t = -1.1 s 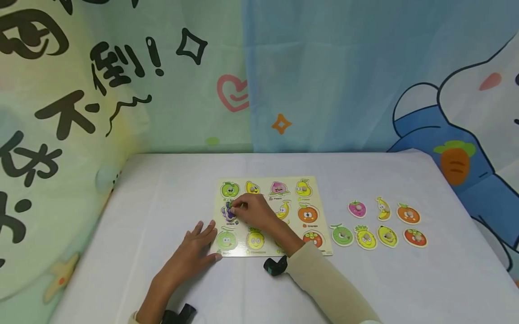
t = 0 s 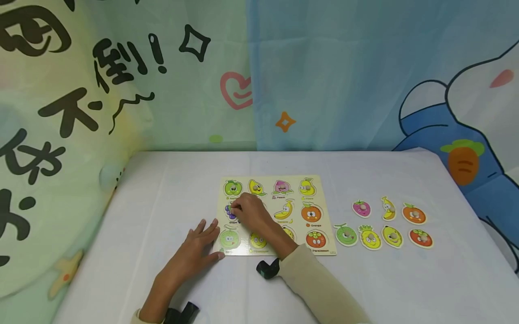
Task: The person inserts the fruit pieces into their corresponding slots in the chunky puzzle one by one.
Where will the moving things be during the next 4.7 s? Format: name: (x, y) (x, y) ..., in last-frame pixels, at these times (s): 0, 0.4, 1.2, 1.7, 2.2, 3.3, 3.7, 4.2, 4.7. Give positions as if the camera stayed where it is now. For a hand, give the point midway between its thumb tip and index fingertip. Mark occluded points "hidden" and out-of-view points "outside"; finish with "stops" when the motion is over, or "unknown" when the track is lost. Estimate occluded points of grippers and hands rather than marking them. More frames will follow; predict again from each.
pink strawberry puzzle piece: (362, 209) (362, 209) (362, 209) (362, 209) (362, 209) (361, 208) (360, 208) (355, 203) (321, 193)
right hand: (243, 207) (243, 207) (256, 206) (285, 200) (326, 194) (372, 201) (368, 205) (364, 197) (329, 189)

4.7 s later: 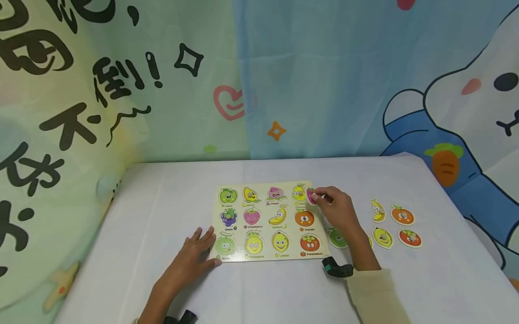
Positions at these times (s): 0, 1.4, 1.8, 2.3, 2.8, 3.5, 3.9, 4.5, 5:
pink strawberry puzzle piece: (313, 196) (253, 216) stops
right hand: (321, 193) (263, 212) (262, 212) (260, 212) (263, 210) (294, 199) (325, 198) (368, 198) (392, 203)

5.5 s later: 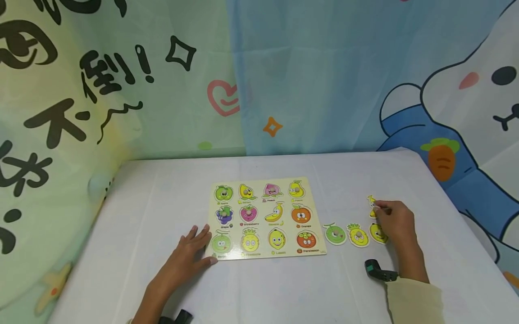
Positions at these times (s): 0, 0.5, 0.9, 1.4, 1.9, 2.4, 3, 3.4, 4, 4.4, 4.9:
yellow banana puzzle piece: (374, 206) (375, 202) (361, 198) (329, 197) (306, 198) (283, 210) (276, 215) stops
right hand: (382, 205) (383, 198) (368, 196) (336, 195) (313, 197) (291, 206) (285, 212) (284, 212) (285, 211) (296, 203) (334, 191)

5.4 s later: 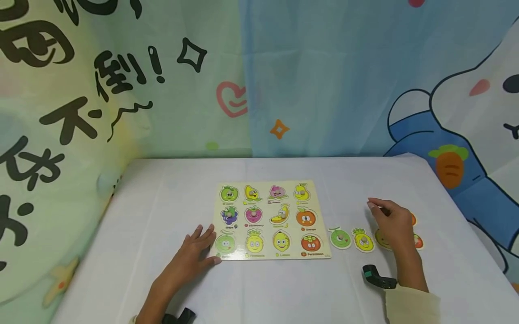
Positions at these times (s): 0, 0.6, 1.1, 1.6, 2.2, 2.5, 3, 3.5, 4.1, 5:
orange fruit puzzle piece: (413, 219) (413, 219) (404, 217) (403, 216) (399, 213) (389, 208) (355, 206) (320, 212) (307, 216) (306, 216)
right hand: (378, 199) (418, 206) (415, 213) (407, 214) (405, 210) (395, 205) (361, 202) (328, 208) (316, 212) (313, 214)

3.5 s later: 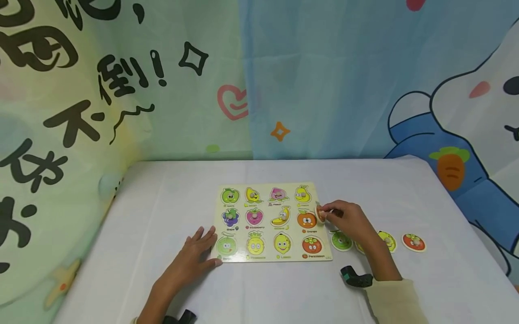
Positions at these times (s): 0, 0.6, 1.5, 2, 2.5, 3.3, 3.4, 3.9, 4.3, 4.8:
orange fruit puzzle piece: (321, 213) (307, 218) stops
green melon puzzle piece: (341, 241) (341, 241) (341, 241) (341, 241) (341, 241) (340, 240) (340, 240) (338, 235) (317, 224) (274, 230)
right hand: (329, 210) (317, 214) (314, 215) (323, 215) (348, 224) (347, 234) (346, 235) (346, 231) (326, 223) (284, 229)

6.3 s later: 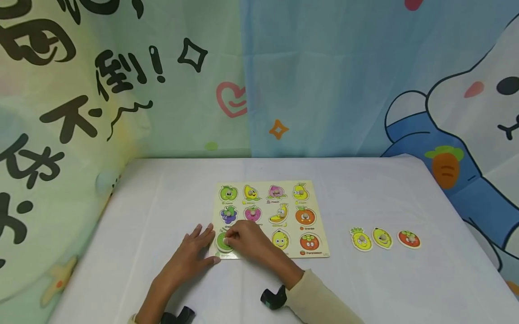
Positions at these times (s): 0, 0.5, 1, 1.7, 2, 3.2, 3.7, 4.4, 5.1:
yellow pineapple puzzle piece: (361, 239) (361, 239) (361, 239) (361, 239) (361, 239) (361, 239) (360, 239) (348, 232) (296, 227)
right hand: (237, 236) (235, 236) (236, 236) (260, 233) (279, 227) (366, 226) (367, 234) (356, 228) (304, 224)

